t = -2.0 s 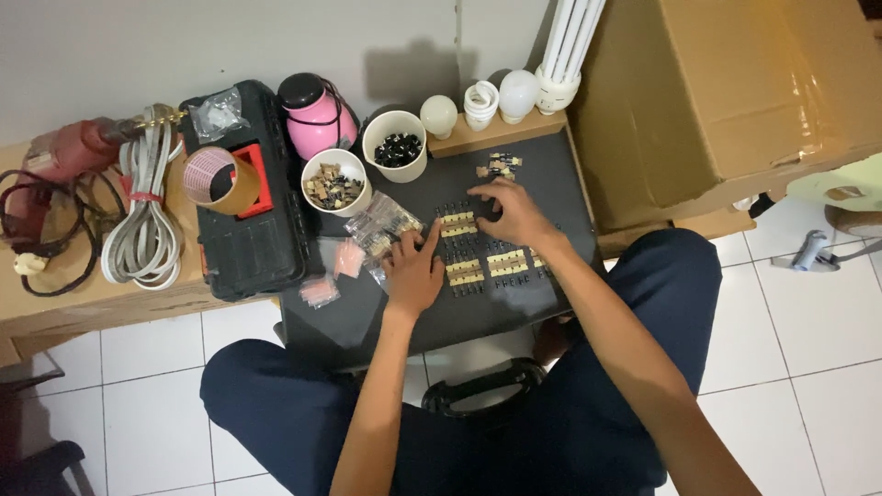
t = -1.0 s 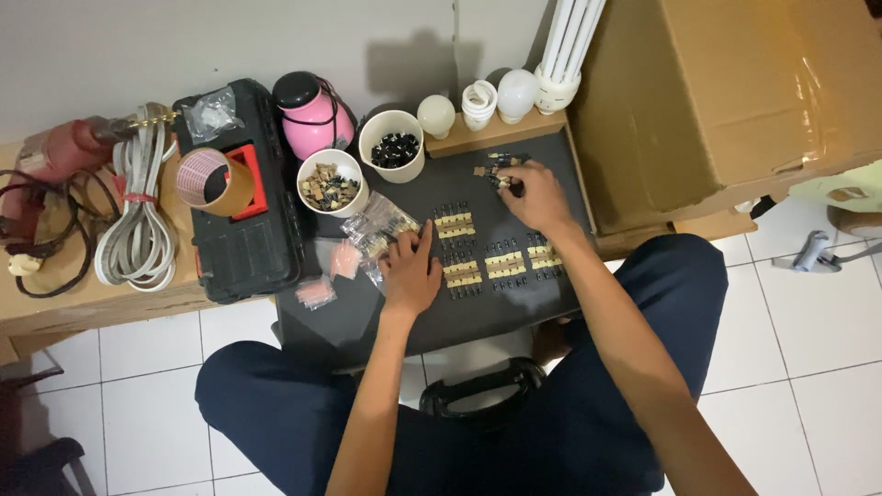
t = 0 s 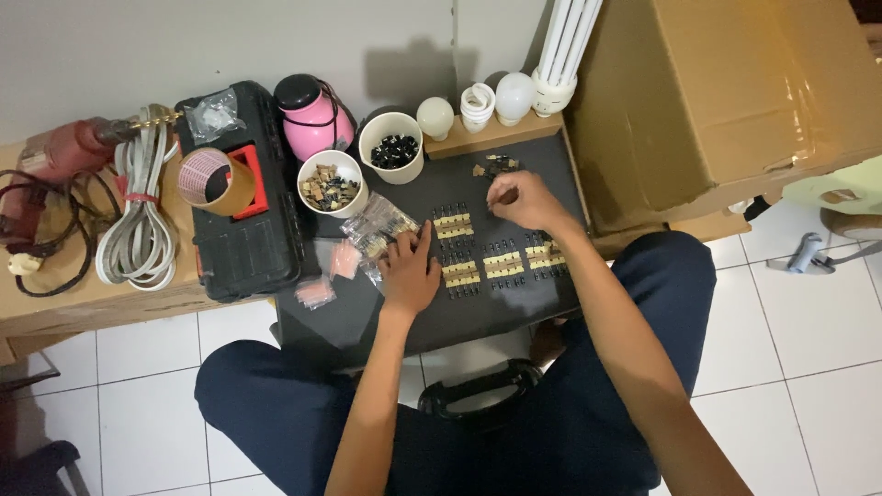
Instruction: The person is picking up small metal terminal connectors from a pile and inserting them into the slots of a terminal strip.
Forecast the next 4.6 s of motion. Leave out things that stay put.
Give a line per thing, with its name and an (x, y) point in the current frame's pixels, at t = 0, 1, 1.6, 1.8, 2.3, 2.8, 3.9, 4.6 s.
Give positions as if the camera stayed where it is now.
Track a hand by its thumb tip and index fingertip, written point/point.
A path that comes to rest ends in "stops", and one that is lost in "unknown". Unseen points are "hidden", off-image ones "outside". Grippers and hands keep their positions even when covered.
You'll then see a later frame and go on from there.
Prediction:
small brass terminal connector: (492, 207) (483, 224) stops
small brass terminal connector: hidden hidden hidden (498, 179) (490, 179) (484, 190) (480, 210) (480, 212)
right hand: (494, 207)/(487, 199) (481, 223)/(481, 215) (495, 198)/(494, 189) (504, 184)/(501, 177) (491, 182)/(491, 178) (489, 192)/(483, 186) (482, 207)/(481, 193) (483, 199)/(484, 178)

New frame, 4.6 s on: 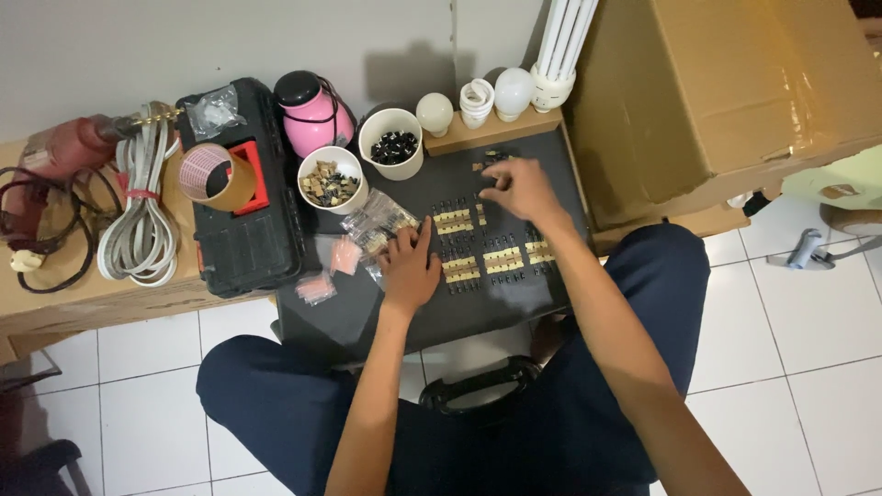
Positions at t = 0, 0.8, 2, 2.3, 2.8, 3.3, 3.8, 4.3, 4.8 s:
small brass terminal connector: hidden (508, 174) (506, 184) (493, 192) (494, 197) (495, 198) (500, 200) (496, 208) (492, 214)
right hand: (482, 194)/(484, 174) (508, 184)/(509, 169) (507, 184)/(507, 187) (504, 185)/(501, 182) (494, 200)/(491, 188) (494, 207)/(492, 186) (499, 207)/(499, 194) (504, 209)/(496, 200) (497, 214)/(490, 211)

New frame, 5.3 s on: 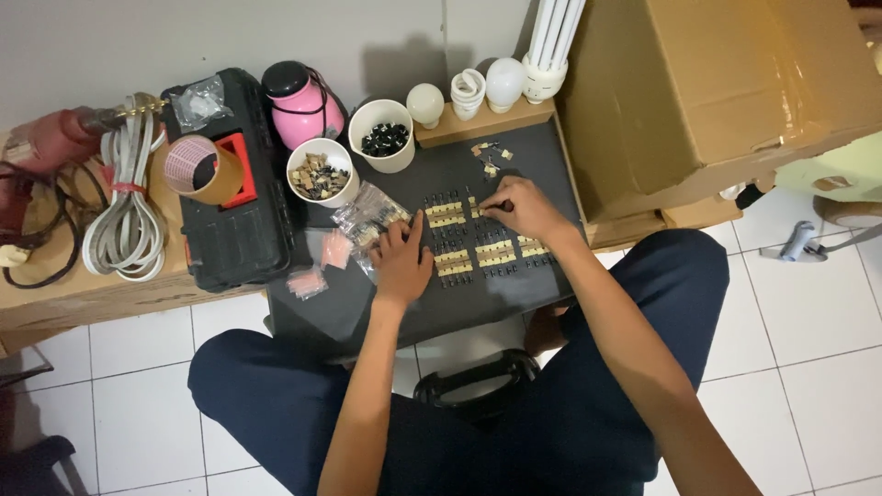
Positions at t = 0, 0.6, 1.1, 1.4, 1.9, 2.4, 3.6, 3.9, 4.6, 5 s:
small brass terminal connector: hidden hidden hidden hidden (500, 164) (502, 168) (486, 185) (477, 198) stops
right hand: (486, 211)/(482, 207) (480, 198)/(471, 191) (471, 200)/(464, 188) (476, 183)/(473, 169) (498, 173)/(496, 154) (503, 172)/(509, 168) (488, 193)/(483, 181) (479, 193)/(475, 180) (481, 178)/(474, 174) (493, 180)/(498, 178)

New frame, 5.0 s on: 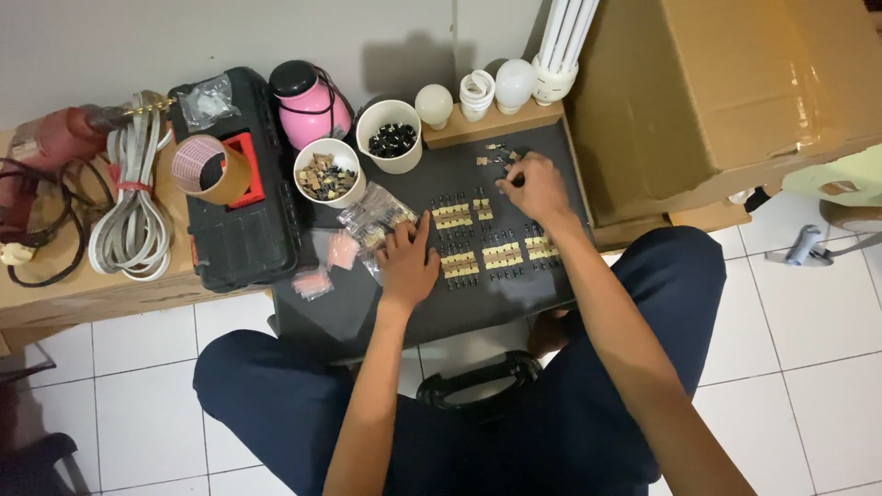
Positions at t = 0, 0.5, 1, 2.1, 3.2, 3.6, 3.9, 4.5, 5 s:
small brass terminal connector: (500, 183) (503, 193) (505, 200) (496, 211) stops
small brass terminal connector: (482, 161) (482, 161) (482, 161) (482, 161) (482, 161) (482, 161) (482, 161) (482, 161) (500, 164)
right hand: (501, 180)/(505, 179) (510, 194)/(503, 188) (509, 202)/(506, 200) (488, 198)/(488, 190) (486, 187)/(480, 176) (478, 198)/(472, 188) (479, 187)/(475, 174) (496, 165)/(490, 160) (503, 167)/(497, 158)

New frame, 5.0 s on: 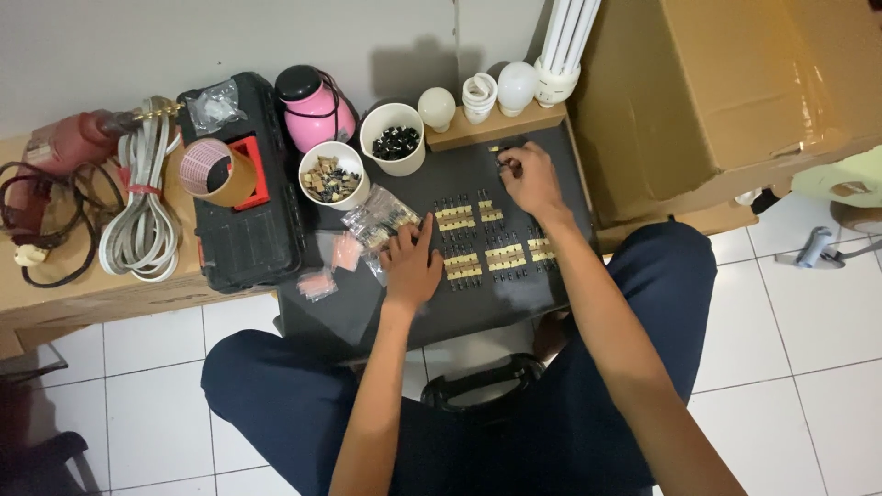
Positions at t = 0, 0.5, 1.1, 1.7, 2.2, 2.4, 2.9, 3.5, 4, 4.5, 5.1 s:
small brass terminal connector: (503, 165) (505, 176) (499, 198) stops
small brass terminal connector: hidden hidden hidden hidden hidden hidden hidden hidden (508, 175) (507, 191) (506, 202)
right hand: (506, 168)/(500, 160) (505, 183)/(497, 169) (498, 199)/(498, 180) (502, 196)/(495, 177) (498, 192)/(500, 181) (500, 190)/(500, 181) (496, 190)/(495, 184) (500, 183)/(500, 172) (515, 177)/(501, 163) (509, 188)/(515, 183) (503, 203)/(501, 198)

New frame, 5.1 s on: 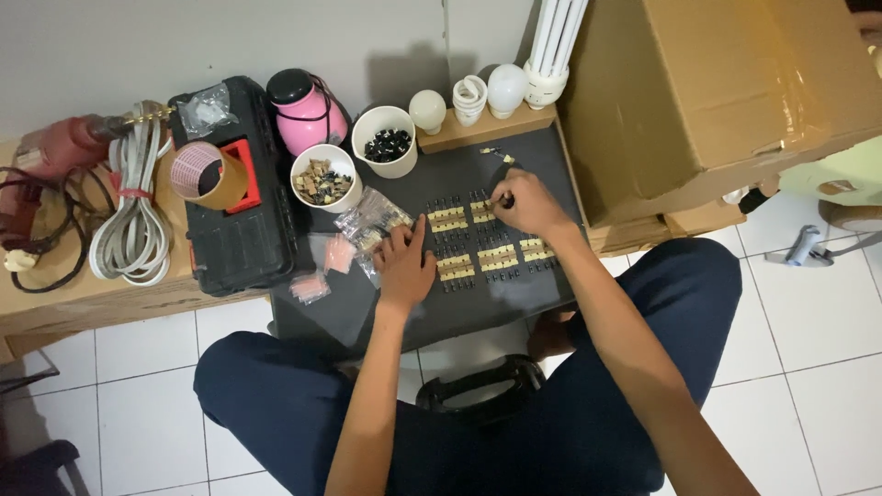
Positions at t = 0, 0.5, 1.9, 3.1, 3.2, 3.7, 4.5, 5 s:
small brass terminal connector: (507, 158) (507, 158) (507, 158) (507, 158) (507, 158) (502, 170) (494, 192) (496, 197)
right hand: (495, 204)/(493, 200) (506, 193)/(503, 186) (505, 211)/(502, 208) (509, 193)/(503, 184) (513, 185)/(508, 173) (505, 174)/(505, 168) (498, 192)/(494, 173) (496, 189)/(495, 179)

